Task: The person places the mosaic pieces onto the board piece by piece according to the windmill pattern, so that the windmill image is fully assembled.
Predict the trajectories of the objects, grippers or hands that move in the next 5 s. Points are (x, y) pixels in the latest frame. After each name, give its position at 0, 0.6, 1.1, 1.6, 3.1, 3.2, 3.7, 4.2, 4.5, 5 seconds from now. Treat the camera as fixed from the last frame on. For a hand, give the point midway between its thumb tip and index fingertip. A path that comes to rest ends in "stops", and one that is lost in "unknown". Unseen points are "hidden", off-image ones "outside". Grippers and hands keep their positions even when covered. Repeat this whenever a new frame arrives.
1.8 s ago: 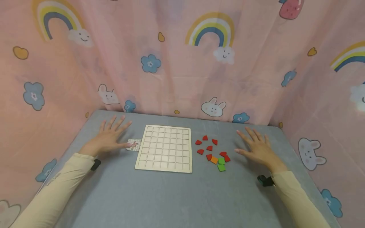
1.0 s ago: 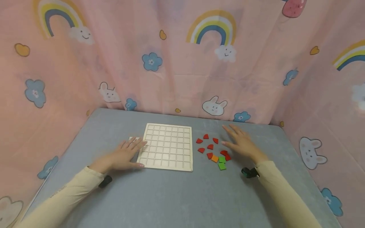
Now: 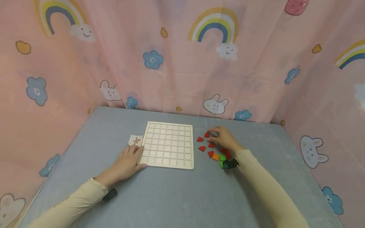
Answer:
red quarter-circle mosaic piece: (207, 135) (207, 135) (207, 135) (207, 135) (206, 134) (205, 134) (196, 132) (186, 131) (180, 131) (174, 130)
left hand: (151, 154) (150, 150) (148, 148) (147, 143) (150, 152) stops

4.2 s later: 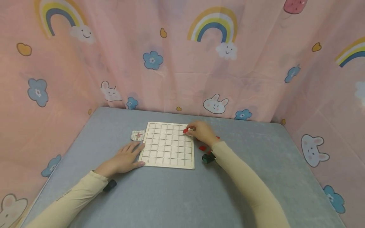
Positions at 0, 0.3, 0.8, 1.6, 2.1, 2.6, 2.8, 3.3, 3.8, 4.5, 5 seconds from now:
red quarter-circle mosaic piece: (186, 131) (180, 131) (175, 130) (170, 131) stops
right hand: (191, 130) (185, 130) (180, 129) (175, 131) (176, 131) (176, 131) (176, 131) (176, 131) (177, 130) (203, 125) (223, 131)

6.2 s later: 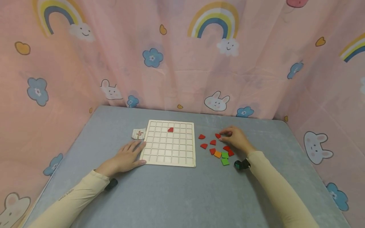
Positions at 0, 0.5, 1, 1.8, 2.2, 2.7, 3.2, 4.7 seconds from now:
red quarter-circle mosaic piece: (218, 136) (218, 136) (219, 136) (213, 133) (205, 133) (194, 134) (183, 135) (171, 134)
right hand: (224, 136) (224, 136) (225, 136) (219, 134) (211, 134) (200, 135) (189, 135) (177, 135)

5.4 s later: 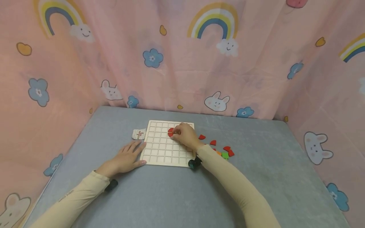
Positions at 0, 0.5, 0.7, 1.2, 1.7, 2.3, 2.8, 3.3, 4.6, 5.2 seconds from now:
right hand: (177, 136) (177, 135) (177, 135) (177, 135) (178, 135) (190, 135) (206, 138) (216, 142) stops

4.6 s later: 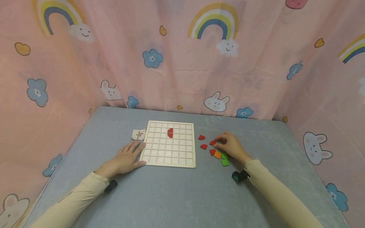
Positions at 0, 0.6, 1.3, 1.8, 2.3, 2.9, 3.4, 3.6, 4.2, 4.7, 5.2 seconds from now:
red quarter-circle mosaic piece: (213, 143) (213, 143) (212, 142) (209, 141) (201, 137) (187, 135) (180, 134) (178, 135) stops
right hand: (218, 143) (219, 142) (219, 142) (215, 140) (206, 137) (192, 134) (185, 134) (184, 134) stops

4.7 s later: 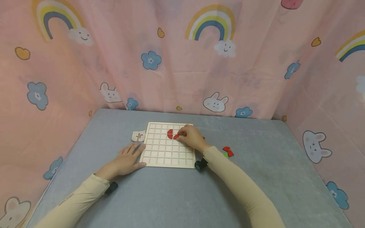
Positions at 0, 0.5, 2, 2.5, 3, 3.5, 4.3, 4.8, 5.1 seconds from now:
right hand: (182, 136) (182, 136) (186, 136) (202, 138) (215, 143) (226, 144) (235, 146) (233, 148) (232, 148)

